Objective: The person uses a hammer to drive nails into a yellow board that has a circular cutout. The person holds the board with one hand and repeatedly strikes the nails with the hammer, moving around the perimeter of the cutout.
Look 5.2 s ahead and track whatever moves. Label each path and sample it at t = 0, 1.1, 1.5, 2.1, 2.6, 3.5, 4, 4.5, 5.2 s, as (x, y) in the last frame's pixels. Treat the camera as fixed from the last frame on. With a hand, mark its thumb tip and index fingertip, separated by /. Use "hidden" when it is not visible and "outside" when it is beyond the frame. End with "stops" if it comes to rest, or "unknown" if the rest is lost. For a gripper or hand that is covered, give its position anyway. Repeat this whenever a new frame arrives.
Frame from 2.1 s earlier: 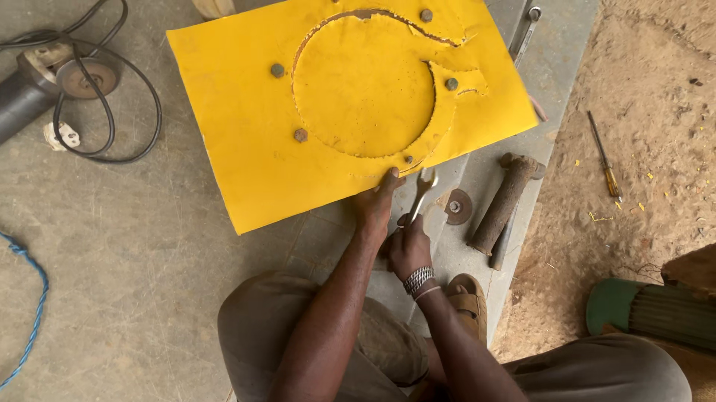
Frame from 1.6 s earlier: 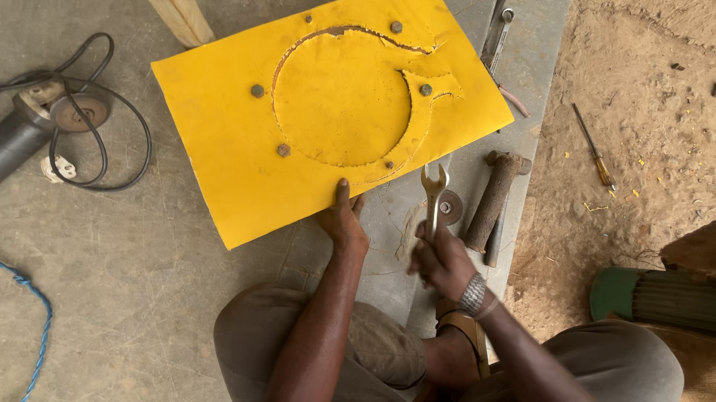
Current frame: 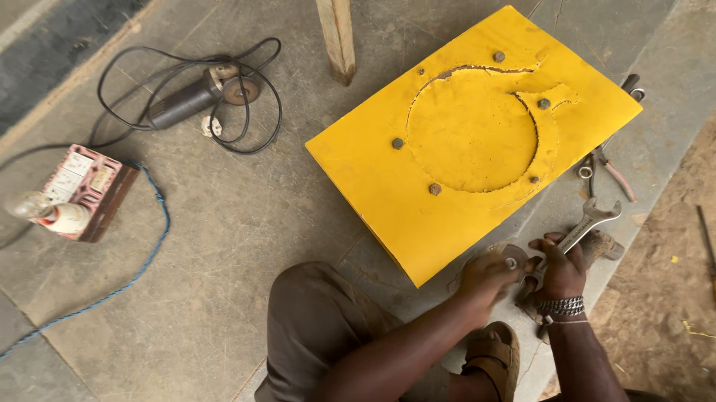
yellow board with circular cutout and bolts: (470, 143) (464, 148) (441, 150) stops
large silver open-end wrench: (572, 239) (521, 214) (539, 208) (536, 188) (543, 224) (511, 246) (530, 249) (530, 253) (518, 252)
left hand: (516, 273)/(501, 277) (358, 168)/(381, 163) (369, 152)/(390, 146) (364, 181)/(377, 174) (456, 235)/(460, 203) (474, 255)/(476, 198) (475, 259)/(476, 197) (472, 264)/(474, 195) (463, 253)/(475, 195)
right hand: (551, 239)/(552, 232) (496, 207)/(501, 209) (513, 203)/(515, 204) (512, 189)/(511, 187) (545, 230)/(519, 225) (503, 258)/(506, 241) (509, 251)/(505, 250) (508, 253)/(510, 251) (501, 257)/(500, 256)

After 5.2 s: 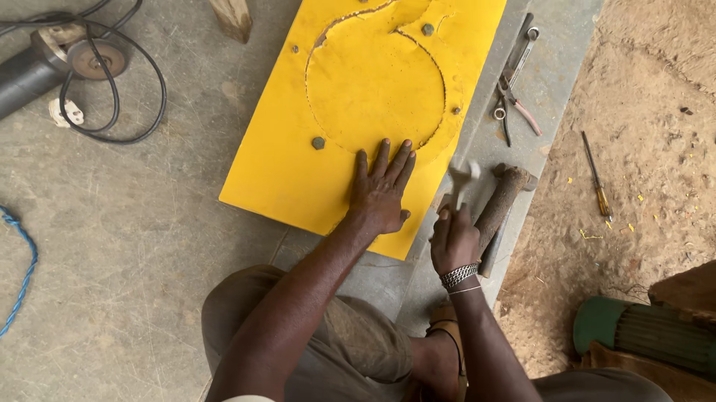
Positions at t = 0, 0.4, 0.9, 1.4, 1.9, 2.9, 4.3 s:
large silver open-end wrench: (456, 203) (467, 200) (441, 198) (442, 198) (440, 193) (434, 204) (408, 200)
left hand: (406, 215)/(409, 152) (408, 208)/(411, 155) (404, 213)/(406, 161) (404, 215)/(407, 163) (403, 215)/(408, 162) (397, 212)/(397, 151) (377, 202)/(377, 181)
right hand: (442, 211)/(440, 210) (457, 220)/(458, 204) (447, 227)/(459, 197) (445, 227)/(455, 196) (445, 227)/(457, 193) (434, 233)/(449, 200) (419, 236)/(422, 204)

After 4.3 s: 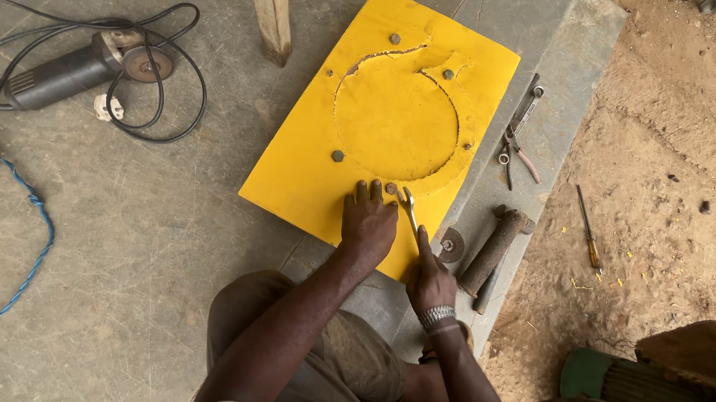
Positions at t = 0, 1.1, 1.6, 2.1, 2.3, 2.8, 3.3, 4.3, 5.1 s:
large silver open-end wrench: (415, 227) (463, 237) (469, 237) (460, 233) (471, 227) (476, 226) (482, 224) (491, 213) (491, 208)
left hand: (387, 224)/(389, 205) (405, 232)/(409, 195) (404, 232)/(408, 194) (404, 232)/(407, 194) (404, 233)/(407, 196) (404, 233)/(406, 194) stops
right hand: (423, 263)/(429, 232) (453, 255)/(467, 228) (448, 255)/(460, 229) (444, 248)/(453, 221) (456, 246)/(472, 224) (453, 244)/(468, 217) (456, 243)/(473, 216) (463, 227)/(477, 201) (471, 228)/(498, 207)

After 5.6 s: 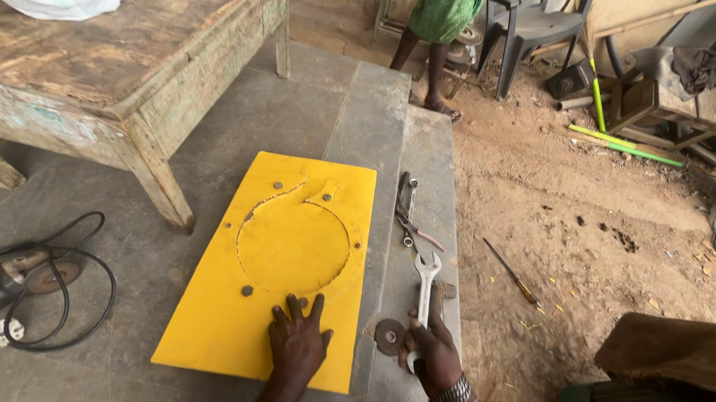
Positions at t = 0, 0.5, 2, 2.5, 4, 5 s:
yellow board with circular cutout and bolts: (282, 255) (282, 255) (303, 264) (309, 279) stops
large silver open-end wrench: (424, 307) (416, 292) (414, 264) (415, 293) (404, 328) (401, 323)
left hand: (329, 334)/(318, 295) (332, 331)/(316, 288) (243, 297)/(241, 291) (342, 342)/(326, 295) outside/(363, 334) (334, 397)/(360, 340)
right hand: (416, 323)/(410, 313) (394, 299)/(404, 292) (401, 285)/(405, 275) (415, 316)/(410, 313) (404, 353)/(408, 319) (411, 332)/(407, 334)

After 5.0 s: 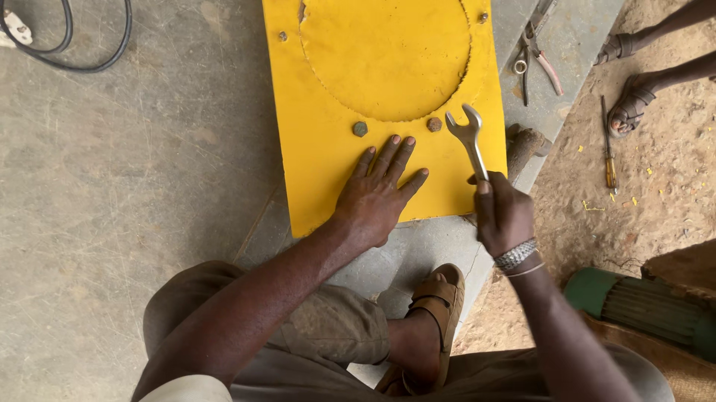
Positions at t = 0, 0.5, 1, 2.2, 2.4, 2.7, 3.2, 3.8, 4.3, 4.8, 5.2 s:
large silver open-end wrench: (478, 165) (462, 175) (441, 194) (466, 186) (442, 181) (454, 184) (454, 180) (470, 190) (476, 196) (464, 191) (475, 195)
left hand: (377, 214)/(424, 169) (379, 210)/(413, 173) (391, 225)/(404, 160) (384, 203)/(404, 153) (382, 203)/(403, 154) (381, 203)/(400, 148) (384, 197)/(399, 137) (385, 198)/(399, 138) (385, 195)/(407, 144) stops
right hand: (488, 181)/(478, 180) (468, 190)/(466, 179) (440, 225)/(460, 192) (452, 213)/(473, 185) (442, 210)/(454, 182) (446, 214)/(461, 186) (452, 208)/(463, 182) (454, 207)/(455, 182) (455, 208)/(463, 180) (448, 221)/(482, 194) (449, 217)/(484, 191)

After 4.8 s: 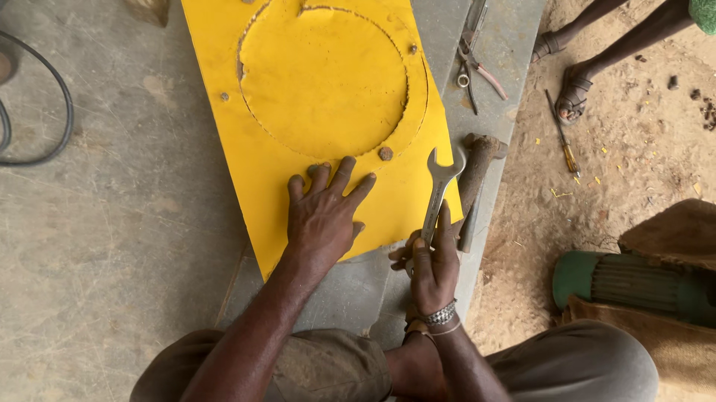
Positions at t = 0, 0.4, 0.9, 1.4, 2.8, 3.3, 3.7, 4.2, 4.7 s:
large silver open-end wrench: (433, 209) (444, 211) (439, 202) (430, 196) (433, 179) (441, 183) (439, 182) (433, 173) (443, 167)
right hand: (424, 241)/(451, 208) (424, 237)/(451, 206) (425, 231)/(449, 197) (417, 228)/(438, 196) (447, 186)/(452, 189) (450, 177)/(450, 178) (445, 176)/(445, 177) (434, 170)/(440, 169) (439, 172)/(442, 170)

